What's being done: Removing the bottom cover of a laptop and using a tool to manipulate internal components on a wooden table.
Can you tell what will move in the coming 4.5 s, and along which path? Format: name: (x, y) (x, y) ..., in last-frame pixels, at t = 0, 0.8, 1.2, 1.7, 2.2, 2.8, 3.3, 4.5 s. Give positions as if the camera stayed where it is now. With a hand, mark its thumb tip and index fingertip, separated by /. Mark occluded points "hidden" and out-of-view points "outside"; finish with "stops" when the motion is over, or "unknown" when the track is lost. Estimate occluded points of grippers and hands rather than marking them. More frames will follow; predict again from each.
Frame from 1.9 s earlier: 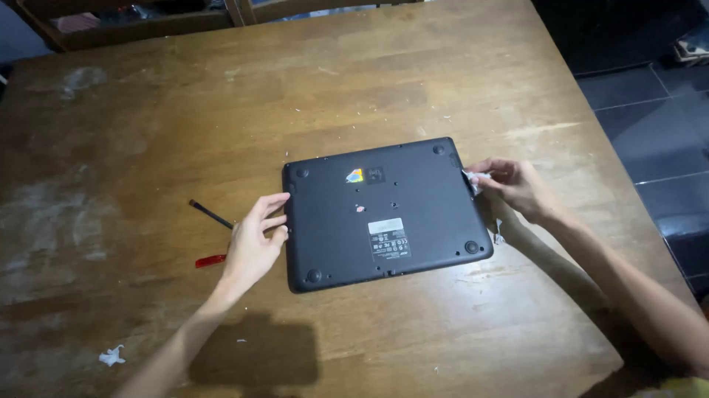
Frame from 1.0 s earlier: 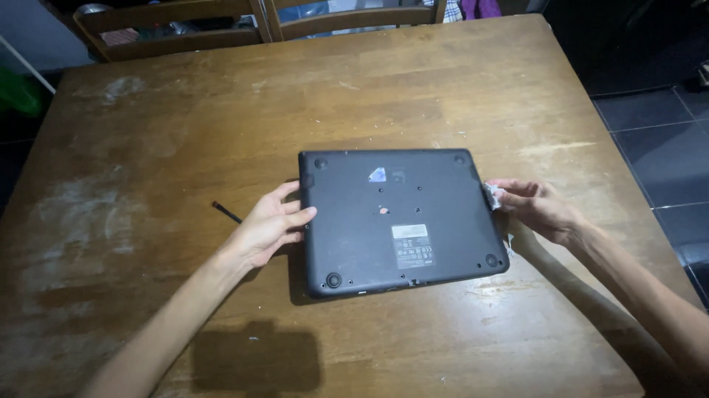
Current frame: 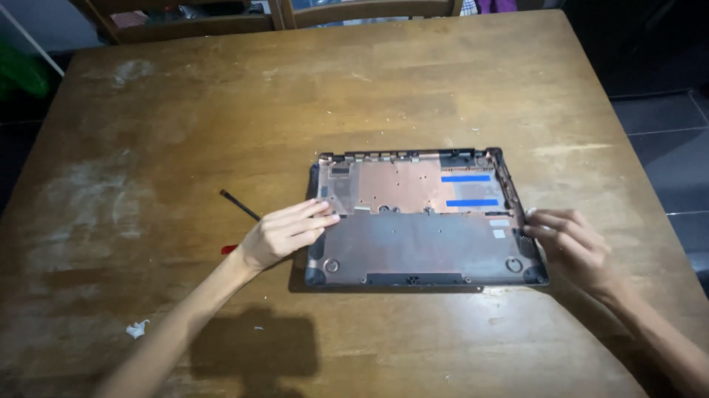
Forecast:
laptop bottom cover: (423, 218) (414, 225) stops
crumpled white tissue: (532, 217) (411, 249) (380, 252) (359, 250) (328, 241) (355, 249) hidden hidden
left hand: (320, 230)/(324, 230) (344, 272)/(344, 268) (365, 292)/(385, 282) (364, 291)/(386, 282) (362, 292)/(384, 282) (365, 299)/(383, 289) (343, 303)/(332, 257) (344, 294)/(352, 280)
right hand: (532, 242)/(530, 232) (407, 251)/(402, 235) (394, 276)/(387, 265) (369, 258)/(359, 254) (344, 259)/(332, 248) (366, 256)/(362, 259) (343, 281)/(347, 281) (433, 291)/(429, 281)

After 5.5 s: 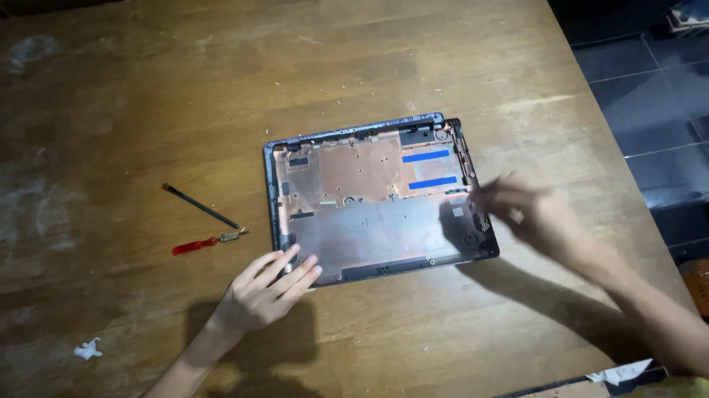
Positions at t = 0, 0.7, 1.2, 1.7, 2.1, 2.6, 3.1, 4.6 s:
crumpled white tissue: hidden hidden (443, 210) (384, 245) (357, 219) (330, 193) (317, 158) (294, 196)
right hand: (485, 210)/(474, 208) (451, 219)/(442, 205) (439, 236)/(429, 225) (394, 263)/(370, 248) (340, 261)/(348, 257) (331, 204)/(342, 200) (325, 158)/(330, 158) (301, 202)/(308, 201)

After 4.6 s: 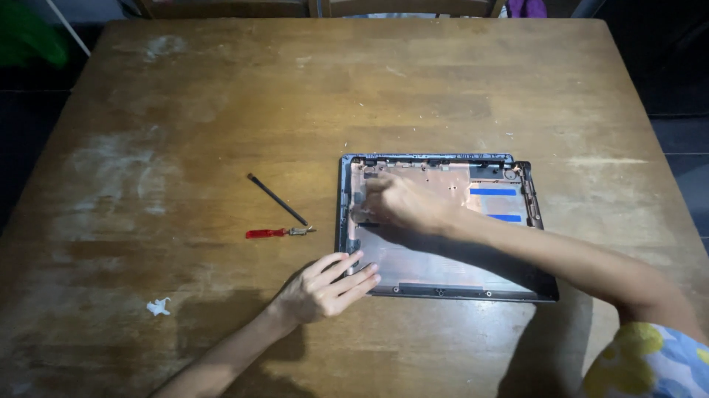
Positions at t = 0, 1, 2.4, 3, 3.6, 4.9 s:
right hand: (367, 214)/(374, 214) (409, 199)/(406, 204) (424, 219)/(439, 224) (442, 202)/(435, 201) (455, 213)/(438, 221) (455, 215)/(448, 216)

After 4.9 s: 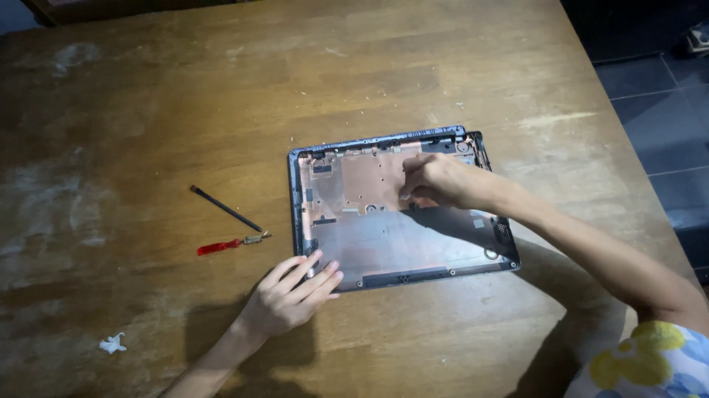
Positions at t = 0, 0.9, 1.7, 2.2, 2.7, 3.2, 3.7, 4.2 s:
crumpled white tissue: hidden (445, 192) (438, 184) (450, 182) (461, 179) hidden hidden hidden
right hand: (411, 197)/(405, 199) (451, 196)/(442, 196) (439, 183)/(433, 184) (441, 172)/(441, 173) (468, 190)/(458, 184) (450, 154)/(448, 156) (418, 157)/(401, 152) (375, 170)/(361, 173)

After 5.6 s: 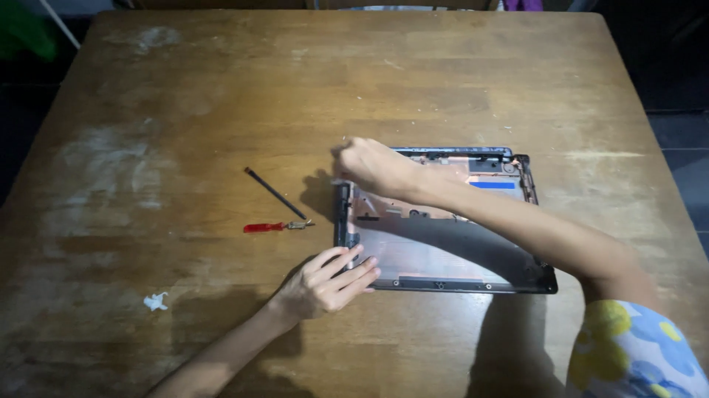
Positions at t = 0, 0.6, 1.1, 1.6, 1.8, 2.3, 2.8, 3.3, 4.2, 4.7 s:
crumpled white tissue: (337, 177) (297, 176) stops
thin black brush: (276, 195) (262, 185) (277, 166) (364, 178) (365, 175) (362, 173) (363, 173) (363, 172) (370, 151) (373, 152)
right hand: (343, 177)/(344, 179) (273, 214)/(283, 214) (279, 173)/(281, 166) (362, 170)/(369, 184) (364, 166)/(363, 170) (357, 169)/(357, 182) (358, 174)/(359, 185) (357, 172)/(359, 180) (369, 151)/(370, 152) (370, 150)/(377, 154)

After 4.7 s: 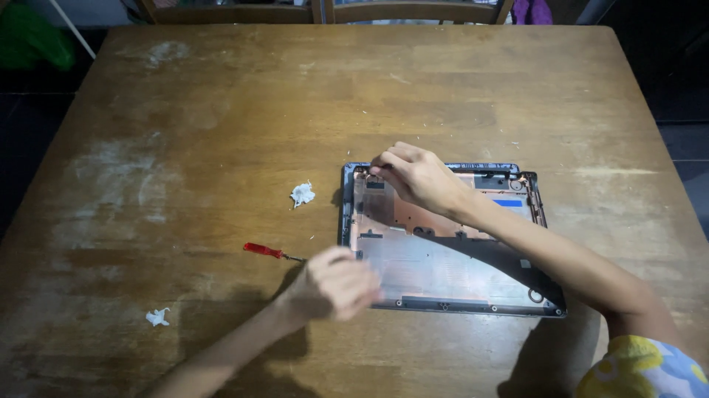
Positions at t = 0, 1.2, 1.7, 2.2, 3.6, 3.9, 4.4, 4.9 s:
thin black brush: (378, 169) (375, 176) (375, 180) (376, 176) (378, 173) (408, 161) (399, 193) (409, 178)
left hand: (384, 296)/(376, 283) (359, 198)/(340, 156) (360, 196)/(341, 155) (361, 197)/(341, 155) (359, 196)/(340, 155) (359, 196)/(340, 156) (360, 195)/(355, 162) (360, 194)/(356, 163)
right hand: (375, 167)/(382, 172) (370, 179)/(376, 182) (371, 181)/(378, 184) (373, 176)/(380, 181) (378, 174)/(382, 174) (398, 165)/(403, 165) (413, 220)/(415, 210) (423, 213)/(408, 196)

